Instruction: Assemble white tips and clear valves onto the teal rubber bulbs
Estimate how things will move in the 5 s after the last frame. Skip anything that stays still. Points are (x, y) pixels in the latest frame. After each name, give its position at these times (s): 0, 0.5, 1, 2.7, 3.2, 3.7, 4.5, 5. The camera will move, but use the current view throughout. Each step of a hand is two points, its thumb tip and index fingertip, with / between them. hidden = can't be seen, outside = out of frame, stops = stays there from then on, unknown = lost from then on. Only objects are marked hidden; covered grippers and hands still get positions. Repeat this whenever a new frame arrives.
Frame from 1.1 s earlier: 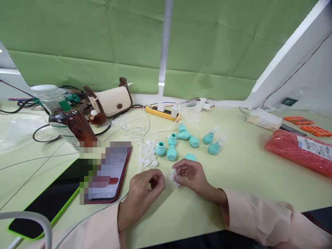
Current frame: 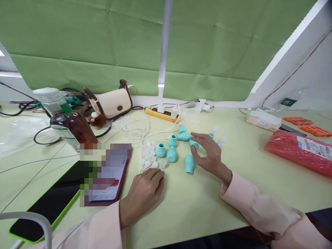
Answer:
teal rubber bulb: (214, 149) (214, 149) (214, 149) (184, 205) (179, 202) (166, 191) (169, 194) (162, 170)
clear plastic valve tube: (219, 143) (219, 143) (219, 143) (196, 206) (191, 203) (177, 182) (182, 187) (178, 160)
left hand: (162, 178)/(166, 177) (164, 181)/(166, 181) (164, 182)/(166, 182) (190, 226)/(188, 186) (182, 208)/(186, 201) (175, 192)/(174, 186) (177, 198)/(178, 197) (161, 175)/(169, 163)
right hand: (193, 148)/(190, 140) (189, 146)/(186, 140) (191, 144)/(192, 142) (188, 213)/(215, 217) (176, 158)/(188, 167) (183, 144)/(182, 144) (172, 179)/(186, 186) (180, 155)/(181, 167)

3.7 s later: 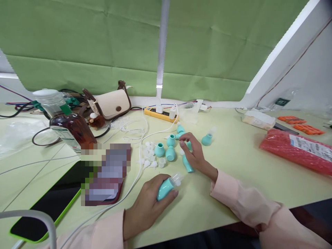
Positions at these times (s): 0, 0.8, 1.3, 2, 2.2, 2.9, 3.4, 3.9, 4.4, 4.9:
teal rubber bulb: (165, 188) (169, 191) (161, 169) (166, 165) stops
clear plastic valve tube: (176, 181) (181, 185) (177, 159) (172, 179) (169, 172) (178, 179) (176, 183) (177, 182) (175, 182) (178, 183)
left hand: (174, 190)/(173, 184) (176, 195)/(177, 195) (160, 174)/(168, 162) (168, 177)/(169, 168) (163, 175)/(162, 170) (169, 184)/(174, 176) (166, 186)/(175, 186) (165, 183)/(172, 182) (167, 187)/(170, 189) (172, 183)/(175, 186)
right hand: (182, 143)/(180, 143) (172, 178)/(185, 184) (179, 154)/(180, 166) (170, 170)/(168, 188) (170, 169)/(168, 180) (173, 187)/(168, 177) (174, 186)/(173, 173) (175, 183)/(171, 172) (175, 184)/(170, 174) (173, 187)/(168, 180)

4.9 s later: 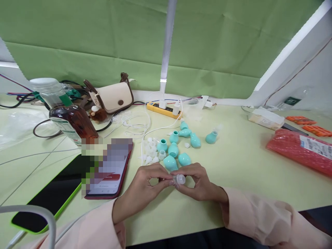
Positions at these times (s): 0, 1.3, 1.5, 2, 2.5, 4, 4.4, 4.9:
clear plastic valve tube: (179, 180) (177, 181) (177, 183) (176, 184) (177, 182) (180, 176) (180, 175) (195, 143)
left hand: (175, 181)/(178, 184) (171, 182)/(174, 187) (169, 184)/(171, 188) (172, 185)/(173, 190) (170, 185)/(173, 189) (168, 181)/(174, 182) (164, 176)/(167, 178) (159, 171)/(160, 178)
right hand: (176, 185)/(170, 177) (177, 186)/(176, 187) (177, 186)/(176, 189) (179, 188)/(177, 191) (178, 184)/(177, 187) (178, 181)/(179, 183) (177, 180)/(179, 183) (192, 147)/(198, 151)

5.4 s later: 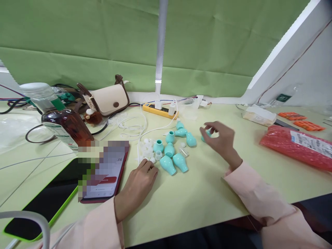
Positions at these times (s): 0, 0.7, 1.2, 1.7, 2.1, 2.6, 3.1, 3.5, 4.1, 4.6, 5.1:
teal rubber bulb: (206, 136) (208, 123) (183, 197) (183, 190) (183, 172) (187, 182) (181, 196) (181, 194) (179, 194) (178, 193) (177, 195)
clear plastic valve tube: hidden (220, 125) (172, 195) (169, 190) (174, 166) (176, 178) (171, 177) (173, 175) (172, 175) (171, 175) (171, 178)
white silicone tip: hidden (230, 128) (165, 197) (157, 182) (164, 182) (160, 169) (157, 170) stops
left hand: (154, 171)/(156, 176) (160, 174)/(164, 169) (170, 188)/(162, 194) (161, 168)/(157, 193) (168, 184)/(165, 181) (161, 173)/(165, 166) (171, 191)/(166, 191) (168, 185)/(169, 188) (165, 185)/(172, 183) (164, 185)/(169, 186) (165, 185)/(166, 190)
right hand: (202, 130)/(205, 126) (211, 129)/(225, 120) (172, 199)/(167, 190) (172, 198)/(166, 191) (175, 170)/(171, 167) (178, 185)/(171, 177) (174, 177)/(172, 187) (176, 175)/(175, 186) (175, 174)/(176, 185) (173, 176)/(172, 186) (171, 180)/(172, 188)

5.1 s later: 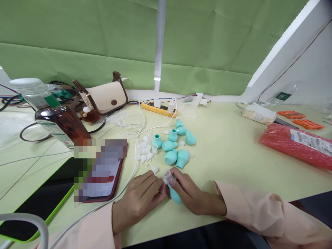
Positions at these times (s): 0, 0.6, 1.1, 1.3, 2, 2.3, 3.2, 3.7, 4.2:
teal rubber bulb: (175, 194) (176, 188) (176, 190) (175, 192) (176, 175) (179, 166) (177, 191) (180, 177) (174, 163)
clear plastic valve tube: (169, 177) (169, 169) (169, 172) (168, 174) (169, 163) (169, 161) (165, 191) (163, 184) (156, 158)
left hand: (163, 185)/(164, 190) (162, 183)/(167, 183) (162, 182)/(167, 184) (163, 184)/(167, 186) (155, 173)/(156, 178) (153, 169)/(161, 164) (168, 181)/(159, 202) (167, 187)/(161, 184) (152, 168)/(160, 163)
right hand: (169, 179)/(170, 187) (172, 168)/(173, 180) (170, 171)/(170, 182) (169, 176)/(170, 186) (169, 167)/(168, 169) (169, 168)/(163, 156) (164, 210)/(170, 196) (170, 180)/(170, 178) (167, 165)/(167, 156)

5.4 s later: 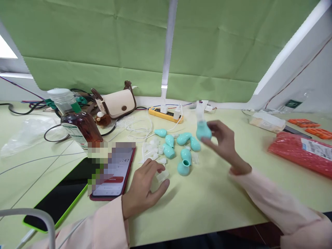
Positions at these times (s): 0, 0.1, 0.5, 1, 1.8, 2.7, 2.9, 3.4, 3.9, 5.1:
teal rubber bulb: (203, 131) (195, 176) (183, 198) (185, 181) (188, 182) (188, 183) (187, 182) (183, 185) (183, 184) (184, 189)
clear plastic valve tube: (201, 116) (176, 169) (173, 194) (179, 173) (175, 179) (177, 177) (177, 174) (173, 177) (172, 178) (166, 187)
white silicone tip: (200, 107) (165, 165) (163, 190) (163, 163) hidden hidden hidden hidden hidden hidden
left hand: (166, 181)/(166, 176) (168, 192)/(165, 182) (174, 186)/(164, 202) (167, 181)/(169, 179) (171, 184)/(178, 181) (175, 181)/(175, 193) (174, 178)/(174, 186) (171, 182)/(164, 188) (168, 183)/(164, 187) (170, 186)/(166, 191)
right hand: (200, 140)/(202, 131) (196, 178)/(193, 162) (175, 202)/(174, 193) (176, 183)/(177, 182) (180, 189)/(176, 175) (179, 184)/(182, 175) (178, 182)/(180, 176) (175, 186)/(177, 178) (174, 186)/(177, 178) (173, 197)/(175, 184)

